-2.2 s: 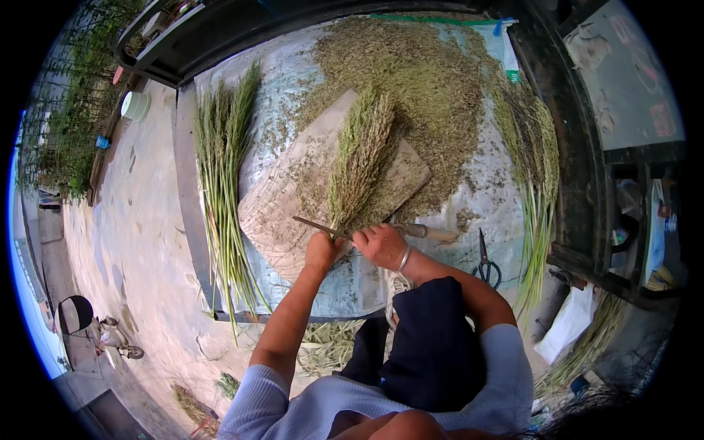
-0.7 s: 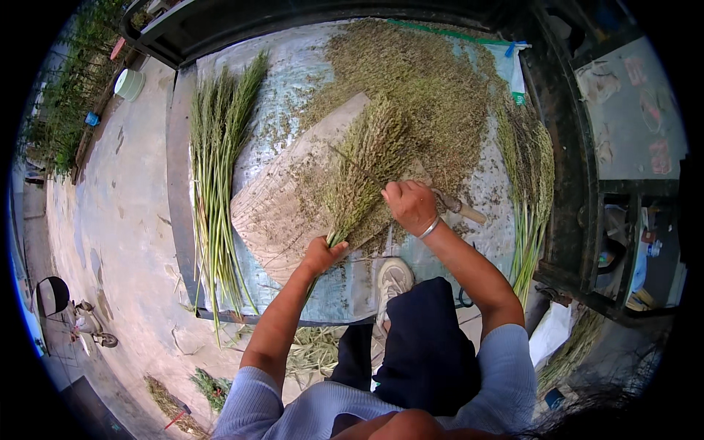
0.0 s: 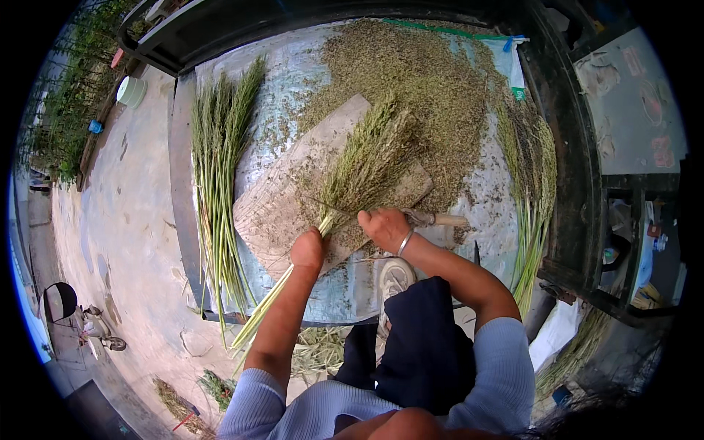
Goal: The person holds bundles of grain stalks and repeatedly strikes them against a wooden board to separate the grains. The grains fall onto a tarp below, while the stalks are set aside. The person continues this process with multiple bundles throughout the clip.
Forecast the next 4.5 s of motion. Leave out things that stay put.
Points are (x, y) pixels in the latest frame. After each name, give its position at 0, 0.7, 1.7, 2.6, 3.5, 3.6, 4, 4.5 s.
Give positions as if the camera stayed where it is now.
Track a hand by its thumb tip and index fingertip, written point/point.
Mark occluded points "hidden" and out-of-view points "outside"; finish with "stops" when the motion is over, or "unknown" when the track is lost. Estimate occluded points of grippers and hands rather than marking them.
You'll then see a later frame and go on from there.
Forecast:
large knife with wooden handle: (387, 216) (416, 188) (391, 226) (405, 232) (402, 227) (424, 205) (423, 198) (451, 187)
left hand: (328, 235)/(318, 237) (313, 230)/(311, 232) (329, 236)/(317, 236) (317, 229)/(313, 212) (347, 238)/(344, 250) stops
right hand: (368, 218)/(377, 214) (395, 188)/(405, 186) (377, 221)/(384, 219) (390, 233)/(404, 233) (388, 227)/(394, 226) (401, 208)/(410, 206) (403, 194)/(414, 194) (429, 185)/(438, 186)

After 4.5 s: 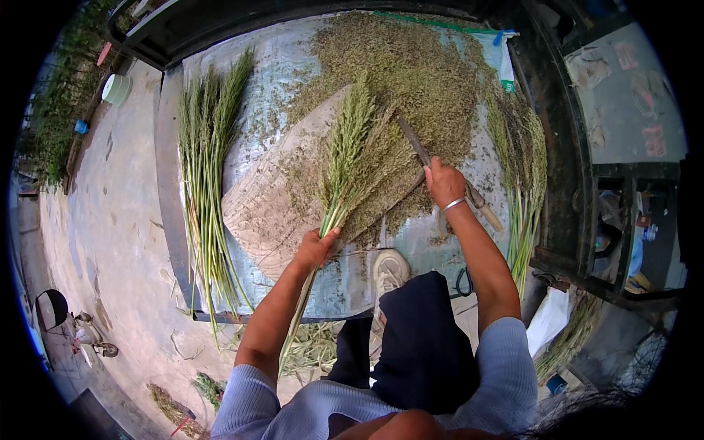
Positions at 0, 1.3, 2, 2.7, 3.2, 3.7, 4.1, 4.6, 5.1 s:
bundle of green grain stalks: (344, 181) (341, 182) (341, 186) (331, 194) (330, 194) (334, 217) (330, 224) (288, 238) (343, 195)
large knife with wooden handle: (442, 176) (400, 196) (380, 206) (423, 164) (377, 199) (398, 151) (388, 153) (419, 142) (425, 190)
left hand: (338, 230)/(334, 242) (323, 230)/(307, 232) (311, 237)/(296, 239) (305, 246)/(289, 248) (312, 256)/(296, 261) (323, 276)/(312, 280) (321, 292)/(313, 297) (283, 321)/(275, 321) (314, 240)/(306, 238)
right hand: (420, 174)/(430, 175) (379, 192)/(390, 190) (356, 204)/(366, 202) (400, 158)/(409, 159) (354, 204)/(364, 200) (380, 151)/(379, 142) (369, 151)/(375, 145) (401, 131)/(411, 130) (412, 196)/(422, 200)

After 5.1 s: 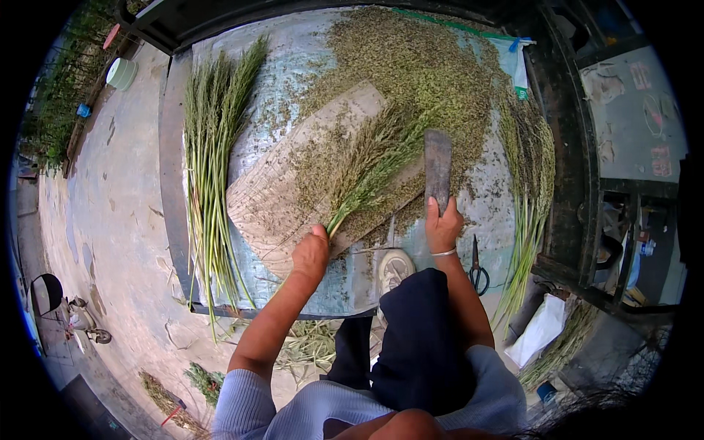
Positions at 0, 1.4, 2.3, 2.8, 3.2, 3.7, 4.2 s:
large knife with wooden handle: (439, 192) (443, 170) (418, 215) (456, 164) (411, 193) (379, 220) (384, 215)
left hand: (322, 236)/(314, 234) (317, 235)/(315, 235) (345, 242)/(335, 247) (343, 233)/(335, 242) (336, 239)/(327, 247) (340, 231)/(322, 235) (330, 235)/(314, 235)
right hand: (426, 197)/(436, 202) (418, 168)/(428, 167) (405, 219)/(418, 219) (435, 155)/(441, 155) (387, 193)/(398, 191) (361, 217)/(372, 215) (362, 210)/(371, 207)

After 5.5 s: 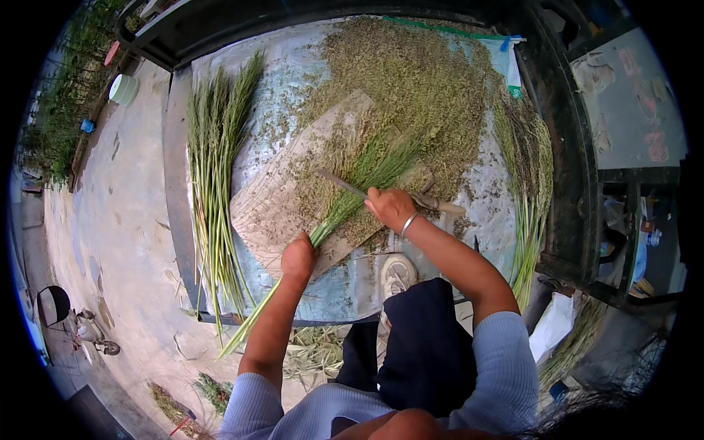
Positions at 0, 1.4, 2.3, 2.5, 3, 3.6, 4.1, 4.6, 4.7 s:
bundle of green grain stalks: (345, 200) (328, 229) (326, 237) (327, 239) (327, 244) (344, 200) (347, 207) stops
large knife with wooden handle: (391, 198) (414, 171) (408, 211) (440, 171) (425, 189) (444, 219) (411, 223) (403, 246) (417, 208)
left hand: (315, 246)/(307, 242) (320, 306)/(310, 313) (311, 304)/(305, 311) (307, 310)/(303, 318) (311, 311)/(309, 322) (319, 247)/(311, 233) (335, 260)/(332, 256) (339, 252)/(337, 265) (336, 249)/(334, 264)
right hand: (372, 199)/(381, 197) (394, 169)/(404, 168) (387, 209)/(397, 206) (419, 168)/(427, 168) (406, 187)/(416, 185) (439, 226)/(446, 228) (398, 223)/(410, 221) (383, 245)/(393, 241) (399, 210)/(408, 207)

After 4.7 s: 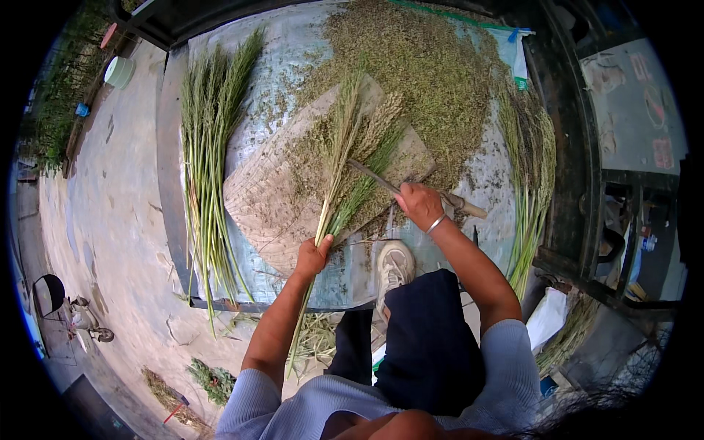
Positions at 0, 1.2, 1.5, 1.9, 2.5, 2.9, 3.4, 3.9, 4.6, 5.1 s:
large knife with wooden handle: (416, 195) (418, 175) (427, 153) (444, 144) (436, 144) (426, 195) (414, 213) (406, 224) (409, 228) (441, 178)
left hand: (331, 234)/(328, 250) (324, 235)/(320, 249) (324, 235)/(319, 250) (325, 237)/(321, 252) (321, 238)/(317, 252) (316, 251)/(317, 229) (320, 250)/(316, 220) (323, 253)/(321, 232) (314, 243)/(326, 220) (308, 241)/(326, 216)
right hand: (396, 195)/(406, 193) (396, 174)/(407, 173) (404, 148)/(415, 148) (421, 134)/(431, 135) (413, 132)/(424, 134) (422, 204)/(430, 205) (405, 216)/(418, 215) (397, 224)/(409, 219) (398, 232)/(411, 232) (423, 173)/(433, 175)

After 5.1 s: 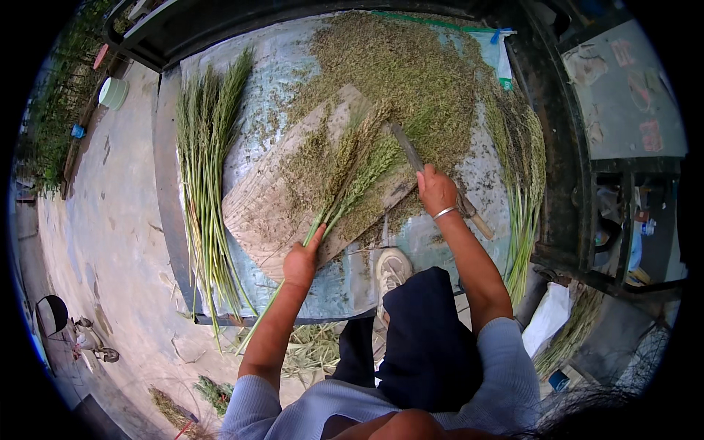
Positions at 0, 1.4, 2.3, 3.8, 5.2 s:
bundle of green grain stalks: (339, 195) (336, 194) (331, 200) (340, 184) (355, 193)
large knife with wooden handle: (433, 184) (409, 216) (409, 167) (441, 217) (433, 225)
left hand: (308, 253)/(323, 228) (300, 255)/(314, 231) (303, 252)/(320, 228) (319, 240)/(316, 215) (344, 228)/(330, 217)
right hand: (415, 180)/(425, 181) (387, 211)/(395, 209) (385, 163)/(396, 160) (435, 227)/(439, 225) (423, 236)/(431, 230)

